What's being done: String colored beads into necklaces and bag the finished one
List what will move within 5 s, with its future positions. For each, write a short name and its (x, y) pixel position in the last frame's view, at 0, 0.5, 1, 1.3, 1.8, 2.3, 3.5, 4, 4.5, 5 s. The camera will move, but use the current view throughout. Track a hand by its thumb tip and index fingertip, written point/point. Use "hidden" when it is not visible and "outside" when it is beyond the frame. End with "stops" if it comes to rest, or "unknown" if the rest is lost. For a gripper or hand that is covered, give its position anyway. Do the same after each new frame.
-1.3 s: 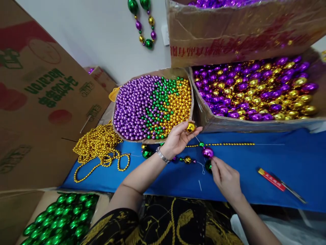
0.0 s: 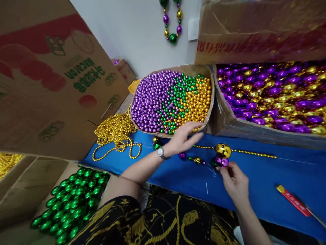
long beading needle: (211, 144) (203, 137) (202, 137) (209, 139) (239, 154) hidden hidden (286, 167) (233, 154) (192, 173)
multicolored bead necklace strand: (182, 156) (186, 155) (188, 155) (189, 156) (203, 159) (215, 162) (170, 161) (147, 169) stops
gold oval bead: (223, 150) (207, 145) (205, 144) (211, 146) (230, 159) hidden (208, 168) stops
small purple bead: hidden (192, 124) (201, 131) (207, 135) hidden hidden (216, 169) stops
large green oval bead: hidden hidden hidden hidden hidden hidden hidden hidden (66, 182) (173, 152)
left hand: (201, 137)/(205, 126) (191, 123)/(192, 121) (201, 131)/(201, 128) (209, 137)/(208, 132) (241, 154)/(240, 152) (313, 173)/(301, 171) (173, 165)/(177, 154) (120, 197)/(116, 198) (77, 169)/(77, 166) (168, 148)/(174, 145)
right hand: (219, 167)/(220, 165) (218, 168)/(216, 167) (218, 169)/(217, 168) (223, 169)/(224, 166) (236, 174)/(238, 169) (262, 173)/(257, 166) (314, 177)/(322, 177) (265, 171)/(269, 169) (226, 181)/(223, 174) (204, 197)/(197, 188)

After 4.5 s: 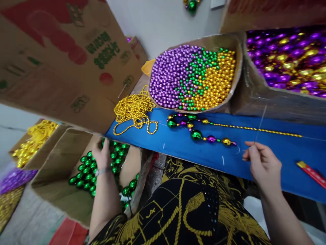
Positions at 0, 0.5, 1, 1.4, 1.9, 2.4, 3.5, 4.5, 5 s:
long beading needle: (261, 124) (214, 142) (211, 142) (212, 147) (209, 153) (210, 152) (239, 134) (293, 127) (279, 127)
multicolored bead necklace strand: (192, 129) (192, 129) (192, 129) (192, 129) (192, 129) (192, 129) (190, 126) (183, 129) (185, 130)
large green oval bead: (101, 144) (197, 121) (198, 122) (198, 127) (197, 138) (196, 139) (241, 142) (285, 149) (275, 148)
left hand: (109, 134)/(107, 132) (194, 116)/(197, 116) (199, 122)/(195, 116) (200, 131)/(194, 121) (199, 142)/(192, 130) (200, 143)/(196, 131) (203, 139)/(204, 130) (191, 143)/(187, 129) (192, 142)/(191, 132)
right hand: (250, 148)/(246, 144) (226, 161)/(219, 154) (225, 162)/(219, 156) (222, 163)/(217, 157) (217, 164)/(213, 159) (218, 164)/(215, 159) (242, 154)/(240, 158) (274, 163)/(271, 165) (265, 160)/(263, 163)

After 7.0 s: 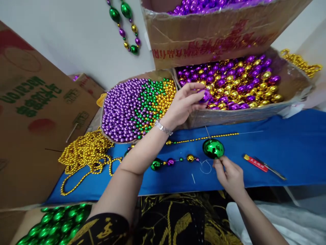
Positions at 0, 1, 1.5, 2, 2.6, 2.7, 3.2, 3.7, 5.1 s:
long beading needle: (208, 133) (180, 143) (180, 145) (190, 161) (189, 131) (192, 128) (185, 128) (201, 141) (186, 139)
large green oval bead: (213, 148) (186, 153) (185, 154) (185, 153) (195, 151) (199, 149) (196, 149) (209, 155) (197, 154)
purple oval bead: (205, 96) (161, 139) (162, 142) (165, 145) (189, 139) (194, 137) (185, 139) (178, 152) (176, 150)
left hand: (205, 93)/(208, 88) (171, 140)/(167, 130) (173, 145)/(166, 135) (176, 147)/(168, 137) (158, 128)/(160, 123) (155, 120)/(157, 118) (180, 134)/(181, 125) (181, 153)/(179, 145) (168, 123)/(171, 122)
right hand: (215, 160)/(214, 163) (190, 166)/(188, 167) (191, 166)/(188, 164) (191, 164)/(189, 162) (196, 161)/(196, 161) (198, 160)/(198, 160) (199, 159)/(198, 159) (212, 166)/(211, 166) (202, 167)/(201, 166)

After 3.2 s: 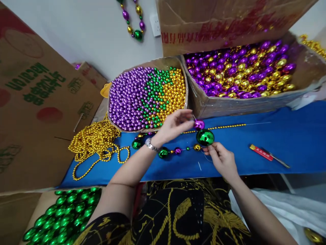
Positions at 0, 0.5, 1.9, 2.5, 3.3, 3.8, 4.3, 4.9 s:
long beading needle: (195, 118) (210, 131) (195, 128) (196, 131) (218, 135) (208, 131) (199, 140) (199, 142)
large green oval bead: (205, 138) (217, 144) (206, 143) (207, 144) (211, 151) stops
purple oval bead: (199, 125) (187, 140) (187, 138) (187, 138) hidden hidden (184, 128) (188, 133)
small gold bead: hidden hidden (180, 113) (190, 121) hidden hidden hidden hidden
left hand: (192, 122)/(192, 114) (188, 143)/(187, 134) (179, 111)/(181, 111) (190, 120)/(187, 118) (218, 134)/(216, 134) (189, 139)/(191, 136) (183, 127)/(180, 123) (193, 136)/(186, 124)
right hand: (208, 146)/(206, 148) (220, 154)/(218, 155) (212, 154)/(210, 154) (214, 155)/(211, 155) (221, 146)/(218, 139) (218, 147)/(213, 143) (213, 155)/(209, 151) (207, 152)/(203, 147)

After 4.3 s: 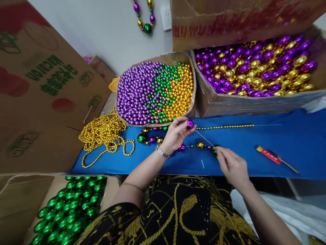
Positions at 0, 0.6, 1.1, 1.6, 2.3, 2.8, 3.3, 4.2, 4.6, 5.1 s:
long beading needle: (204, 137) (204, 140) (207, 132) (226, 111) (254, 110) hidden hidden (215, 119) (203, 127) (203, 126)
gold oval bead: (201, 146) (201, 146) (201, 146) (199, 144) (194, 150) (192, 153) stops
small purple bead: (209, 148) (209, 148) (209, 148) (203, 151) (196, 155) (199, 153) stops
purple oval bead: (190, 125) (194, 129) (200, 124) (228, 131) (250, 127) hidden hidden (223, 136) (214, 140) (215, 139)
small green bead: hidden hidden hidden hidden hidden hidden hidden (178, 96) (192, 115) (196, 115)
left hand: (189, 123)/(186, 120) (199, 132)/(192, 121) (204, 127)/(203, 118) (204, 142)/(206, 132) (191, 157)/(195, 148) (159, 105)/(163, 104) (163, 103)/(166, 101) (176, 98)/(179, 95) (191, 112)/(192, 112) (197, 115)/(195, 114)
right hand: (217, 153)/(213, 149) (212, 150)/(207, 145) (214, 145)/(208, 138) (227, 141)/(224, 139) (245, 136)/(246, 136) unknown

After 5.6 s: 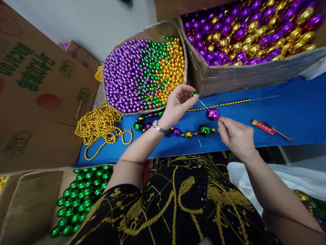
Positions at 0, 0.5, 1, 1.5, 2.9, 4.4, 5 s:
long beading needle: (203, 104) (212, 89) (240, 86) (239, 85) (212, 96) (194, 93) (191, 97)
purple oval bead: (213, 114) (224, 106) (244, 104) (243, 102) (221, 105) (211, 111) (209, 112)
small green bead: (196, 95) (222, 93) (243, 96) (242, 95) (215, 100) (206, 106) (203, 106)
gold oval bead: hidden hidden hidden hidden (206, 84) (200, 100) (196, 102)
small purple bead: hidden hidden hidden hidden hidden (167, 80) (186, 88)
left hand: (198, 96)/(195, 91) (227, 99)/(223, 94) (234, 39)/(235, 42) (224, 49)/(230, 46) (212, 85)/(209, 80) (168, 81)/(170, 78) (186, 86)/(185, 86)
right hand: (219, 123)/(215, 120) (228, 116)/(224, 115) (244, 113)/(240, 112) (246, 109)/(242, 109) (227, 113)/(224, 111) (216, 117)/(214, 118) (216, 117)/(214, 118)

